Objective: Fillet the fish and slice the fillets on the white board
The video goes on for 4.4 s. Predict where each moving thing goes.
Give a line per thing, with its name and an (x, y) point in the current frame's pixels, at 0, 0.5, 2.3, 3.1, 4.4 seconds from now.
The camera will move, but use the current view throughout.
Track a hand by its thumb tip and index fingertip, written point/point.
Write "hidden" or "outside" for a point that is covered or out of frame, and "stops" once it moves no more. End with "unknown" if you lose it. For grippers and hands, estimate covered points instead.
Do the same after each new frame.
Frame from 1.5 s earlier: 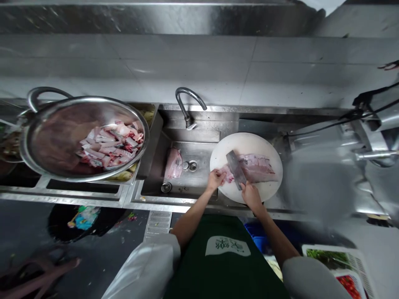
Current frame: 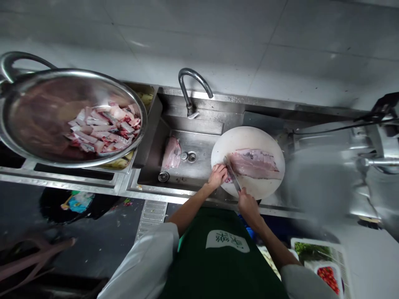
steel cleaver: (233, 176) (224, 144) hidden (259, 185) (238, 173)
small pink fish piece: (227, 176) (226, 172) (100, 119) hidden hidden
left hand: (226, 172)/(227, 174) (220, 170)/(221, 171) (134, 120)/(126, 116) unknown
right hand: (242, 196)/(242, 196) (230, 159)/(232, 161) unknown

